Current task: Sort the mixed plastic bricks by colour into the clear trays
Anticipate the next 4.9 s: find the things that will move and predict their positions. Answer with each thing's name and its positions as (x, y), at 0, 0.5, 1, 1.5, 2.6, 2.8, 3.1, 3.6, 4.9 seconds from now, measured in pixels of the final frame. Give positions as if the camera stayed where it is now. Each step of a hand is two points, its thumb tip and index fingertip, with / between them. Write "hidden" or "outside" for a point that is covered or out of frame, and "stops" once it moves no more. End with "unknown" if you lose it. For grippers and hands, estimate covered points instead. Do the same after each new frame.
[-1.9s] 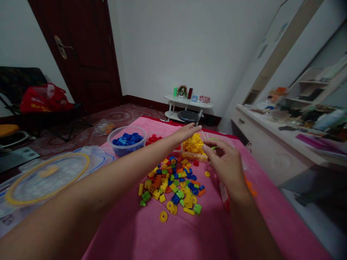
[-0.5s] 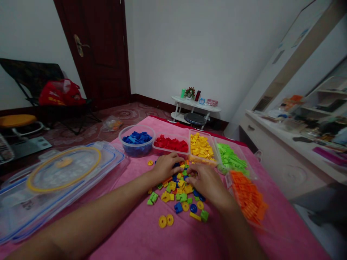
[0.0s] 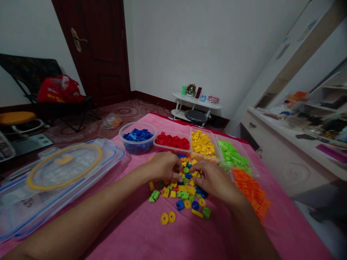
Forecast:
small yellow brick: hidden (197, 182) (194, 165) (193, 164) hidden hidden hidden hidden hidden
left hand: (180, 179)/(180, 173) (180, 176)/(183, 174) (190, 162)/(191, 158) (184, 158)/(187, 156) (178, 167)/(179, 165) (178, 171)/(180, 165) (181, 174)/(181, 167) (180, 159)/(180, 156) (177, 155)/(178, 159)
right hand: (196, 179)/(190, 173) (199, 187)/(194, 182) (193, 168)/(188, 159) (189, 168)/(185, 162) (191, 167)/(190, 167) (196, 159)/(195, 158) (192, 165)/(190, 163) (188, 161)/(190, 159) (200, 166)/(200, 154)

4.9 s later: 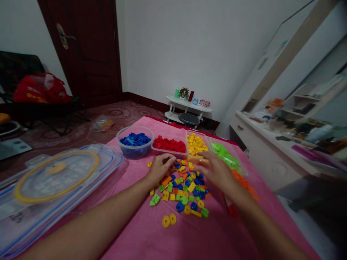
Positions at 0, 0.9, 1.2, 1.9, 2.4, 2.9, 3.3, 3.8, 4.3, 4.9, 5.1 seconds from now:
small green brick: (156, 199) hidden hidden hidden (218, 150) hidden hidden hidden hidden hidden hidden
left hand: (176, 158)/(176, 163) (177, 160)/(177, 166) (177, 160)/(178, 166) (174, 158)/(176, 164) (175, 158)/(176, 164) (175, 159)/(176, 165) (178, 162)/(179, 168) (179, 185)/(176, 179) (174, 186)/(174, 187) stops
right hand: (197, 168)/(196, 157) (194, 173)/(189, 171) (181, 184)/(175, 184) (169, 180)/(166, 174) (216, 151)/(216, 151) (197, 174)/(194, 166) (194, 171)/(193, 165) (196, 177)/(192, 171) (196, 178)/(192, 171) (197, 177)/(192, 172) (199, 176)/(194, 168)

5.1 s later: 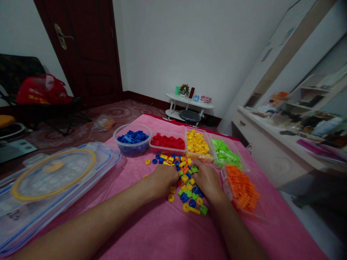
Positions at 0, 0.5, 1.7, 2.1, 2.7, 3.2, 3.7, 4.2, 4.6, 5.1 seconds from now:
small yellow brick: hidden hidden hidden hidden (193, 175) (191, 176) (193, 176) (206, 138) hidden hidden
left hand: (173, 185)/(171, 186) (172, 185)/(172, 185) (181, 165)/(185, 164) (199, 237)/(211, 217) (171, 168)/(172, 168) (156, 177)/(160, 172) (157, 178)/(159, 178) (166, 175)/(169, 172) (172, 169)/(172, 168) (176, 157)/(178, 150)

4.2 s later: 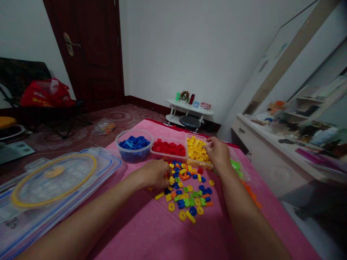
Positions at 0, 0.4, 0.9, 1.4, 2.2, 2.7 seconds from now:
left hand: (167, 183)/(170, 180) (173, 176)/(173, 176) (177, 164)/(179, 157) (163, 169)/(158, 169) (163, 179)/(175, 173) (152, 189)/(167, 176)
right hand: (207, 148)/(206, 143) (176, 171)/(176, 167) (177, 170)/(173, 163) (193, 172)/(193, 166) (195, 176)/(186, 165) (197, 182)/(201, 175)

